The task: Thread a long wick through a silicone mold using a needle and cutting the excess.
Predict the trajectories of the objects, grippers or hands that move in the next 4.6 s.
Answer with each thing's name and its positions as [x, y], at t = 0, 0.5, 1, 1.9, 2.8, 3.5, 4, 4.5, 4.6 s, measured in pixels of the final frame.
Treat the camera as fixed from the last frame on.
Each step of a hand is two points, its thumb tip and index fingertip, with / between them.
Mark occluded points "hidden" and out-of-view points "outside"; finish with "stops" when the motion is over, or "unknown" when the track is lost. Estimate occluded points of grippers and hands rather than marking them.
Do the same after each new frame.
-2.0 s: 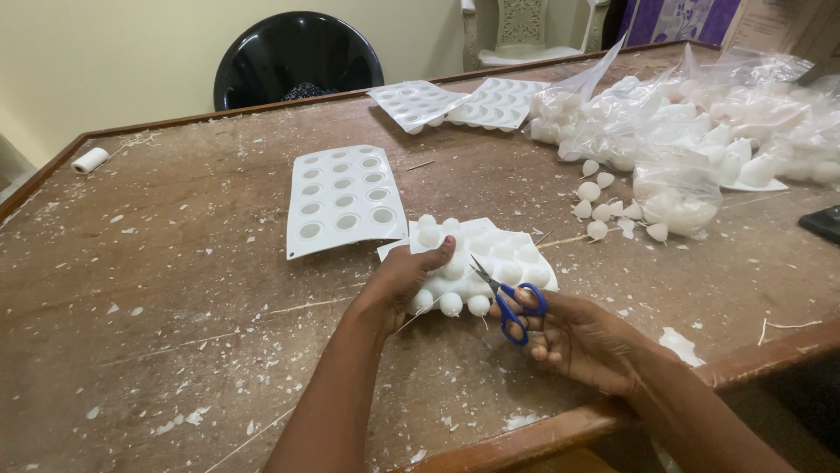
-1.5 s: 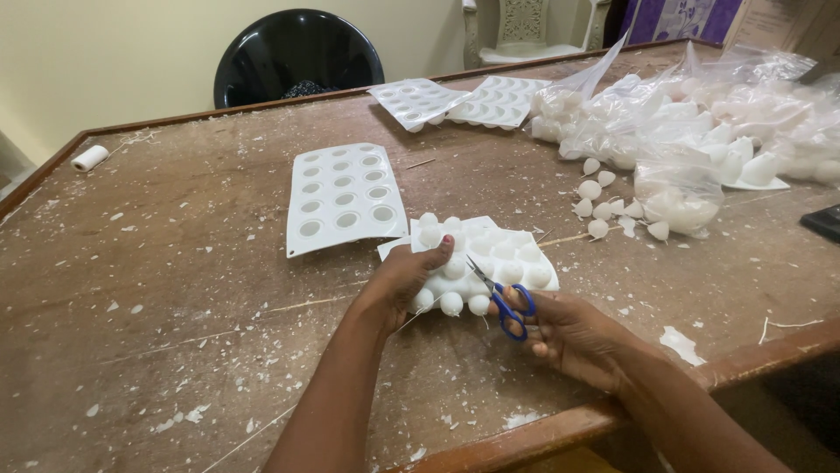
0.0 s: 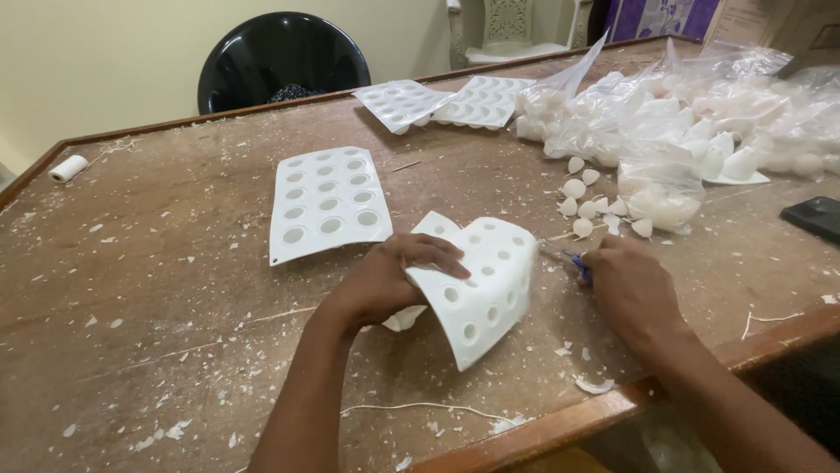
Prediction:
long white silicone mold with small cavities: [475, 279] [489, 335] [434, 291] [388, 264] stops
long metal needle: hidden hidden hidden hidden [401, 255] [385, 272] [348, 333] [367, 285] [356, 290]
white wick thread: [394, 406] [394, 406] [394, 406] [394, 406] [394, 406] [394, 406] [394, 406] outside outside
left hand: [431, 293]/[462, 263] [395, 284]/[358, 287] [377, 190]/[353, 161] [417, 301]/[414, 291] [410, 304]/[403, 312] [351, 350]/[336, 353] [330, 392]/[317, 394] [313, 385]/[309, 397] [303, 389]/[306, 400]
right hand: [593, 267]/[587, 266] [579, 266]/[575, 266] [570, 278]/[566, 286] [436, 244]/[432, 250] [413, 273]/[402, 267] [394, 300]/[398, 304] [380, 348]/[367, 337] [382, 308]/[382, 304] [370, 318]/[378, 316]

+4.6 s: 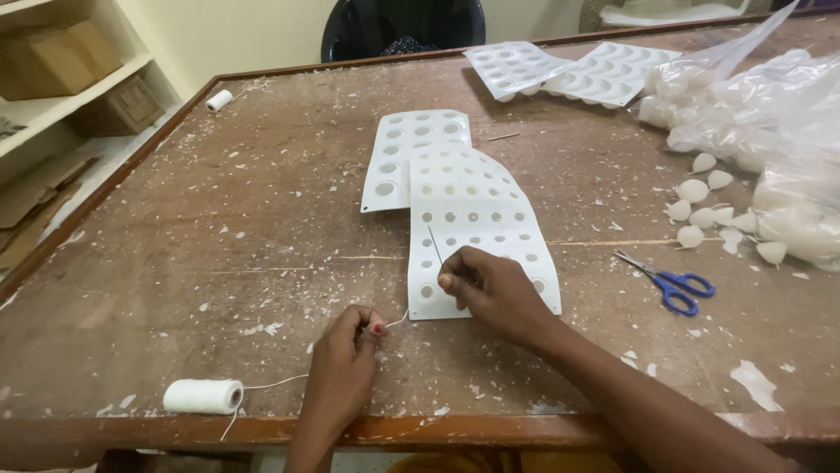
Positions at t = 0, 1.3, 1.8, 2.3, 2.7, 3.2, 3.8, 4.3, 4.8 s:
white wick thread: [291, 378] [270, 376] [298, 384] [304, 403] [323, 361] [312, 360] [324, 361] [323, 359] [313, 361]
left hand: [377, 323]/[377, 332] [412, 344]/[392, 356] [427, 327]/[395, 331] [421, 283]/[409, 292] [438, 254]/[438, 255] [405, 242]/[409, 243] [448, 273]/[442, 257] [439, 264]/[438, 261] [437, 267]/[437, 270]
right hand: [444, 275]/[451, 275] [429, 287]/[426, 289] [434, 274]/[430, 280] [441, 275]/[437, 271] [458, 261]/[452, 256] [449, 267]/[439, 269] [454, 253]/[453, 253] [448, 259]/[447, 259] [457, 254]/[454, 246]

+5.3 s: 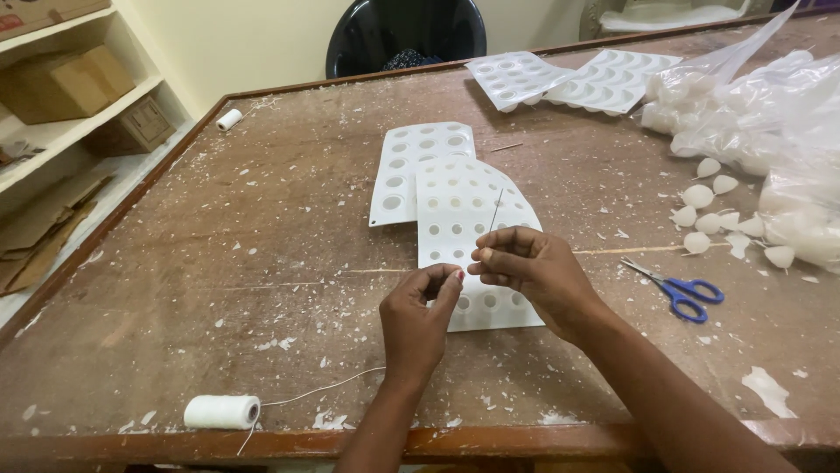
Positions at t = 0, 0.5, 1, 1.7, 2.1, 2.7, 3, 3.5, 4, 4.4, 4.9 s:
long metal needle: [495, 217] [485, 222] [480, 231] [475, 233] [472, 235] [470, 236] [468, 237] stops
right hand: [487, 254]/[482, 245] [486, 257]/[477, 250] [483, 260]/[471, 253] [479, 265]/[469, 257] [478, 267]/[468, 257] [475, 270]/[468, 260] stops

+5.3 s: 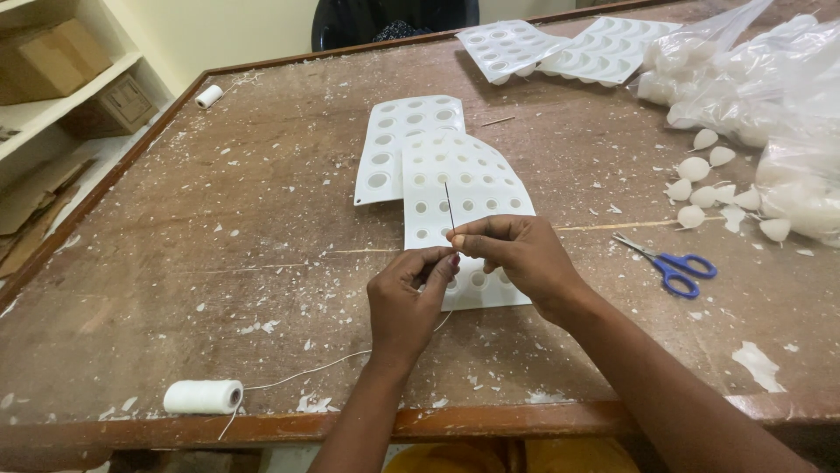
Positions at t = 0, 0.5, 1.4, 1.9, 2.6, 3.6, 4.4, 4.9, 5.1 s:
long metal needle: [450, 213] [438, 215] [417, 245] [397, 243] [423, 244] [460, 195] [480, 210] [529, 225] [521, 216]
white wick thread: [333, 363] [331, 364] [330, 366] [329, 365] [329, 367] [329, 357] [402, 361] [392, 319] [402, 340]
left hand: [452, 260]/[452, 254] [446, 256]/[447, 253] [443, 253]/[441, 240] [426, 246]/[431, 241] [435, 248]/[438, 246] [455, 261]/[455, 258] [389, 239]/[418, 213] [413, 272]/[456, 246] [412, 260]/[445, 254]
right hand: [463, 243]/[455, 240] [461, 241]/[451, 227] [450, 256]/[459, 249] [474, 243]/[476, 243] [452, 262]/[453, 244] [471, 241]/[465, 236] [483, 257]/[479, 252] [521, 250]/[518, 245] [517, 254]/[512, 250]

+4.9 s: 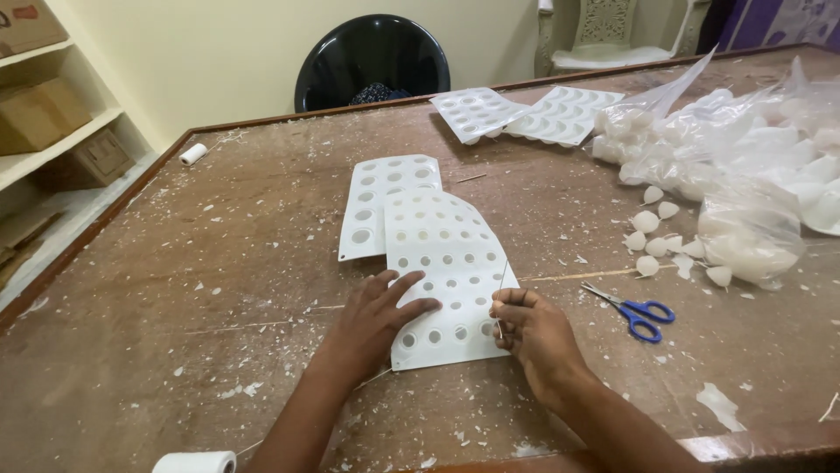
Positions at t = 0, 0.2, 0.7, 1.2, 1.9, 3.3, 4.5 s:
long white silicone mold with small cavities: [446, 273] [444, 272] [425, 275] [422, 252] [433, 240] [458, 261] [474, 276]
long metal needle: [503, 281] [495, 273] [488, 285] [468, 294] [441, 306] [449, 258] [581, 272]
white wick thread: [375, 377] [385, 398] [385, 400] [421, 378] [410, 404] [415, 394] [414, 376]
left hand: [396, 328]/[437, 302] [394, 315]/[426, 309] [391, 352]/[439, 311] [446, 301]/[438, 292] [401, 245]/[390, 253] [480, 308]/[460, 284] [469, 324]/[462, 305]
right hand: [497, 305]/[494, 300] [494, 309]/[489, 305] [491, 312]/[486, 308] [496, 305]/[491, 302] [470, 341]/[465, 340] [491, 304]/[506, 286] [611, 257]/[598, 258]

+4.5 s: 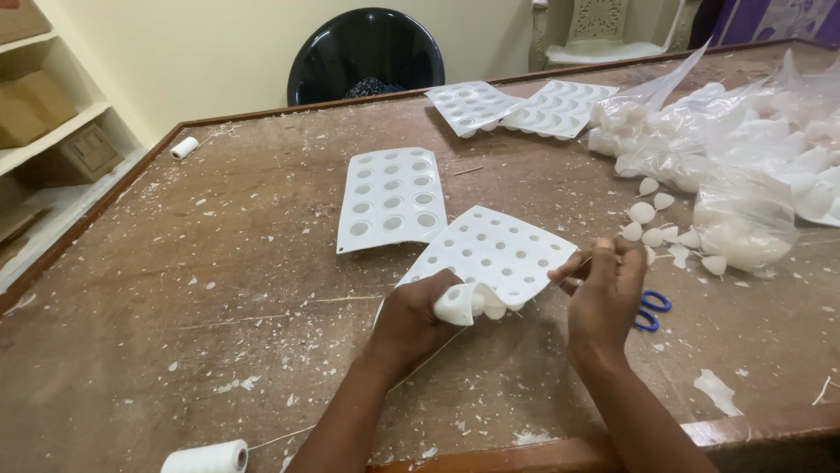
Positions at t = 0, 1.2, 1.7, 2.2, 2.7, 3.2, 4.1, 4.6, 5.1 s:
blue-handled scissors: [647, 307] [647, 307] [647, 307] [647, 307] [647, 307] [647, 307] [528, 330] [475, 299] [470, 304]
long white silicone mold with small cavities: [479, 265] [481, 269] [481, 266] [488, 259] [488, 261] [486, 248] [474, 266] stops
long metal needle: [587, 260] hidden hidden hidden hidden [502, 375] stops
white wick thread: [417, 368] [308, 410] [423, 367] [422, 379] [421, 380] [424, 374] [409, 387] stops
left hand: [474, 314]/[466, 295] [470, 304]/[460, 281] [473, 300]/[460, 277] [463, 297]/[445, 274] [466, 298]/[439, 286] [439, 269]/[415, 261] [432, 280]/[427, 267] [435, 282]/[429, 270] [436, 287]/[430, 275]
right hand: [616, 245]/[603, 246] [485, 308]/[476, 322] [482, 312]/[474, 330] [466, 311]/[472, 308] [479, 314]/[469, 320] [504, 290]/[524, 314] [547, 354]/[543, 311] [501, 325]/[502, 284] [493, 330]/[487, 293]

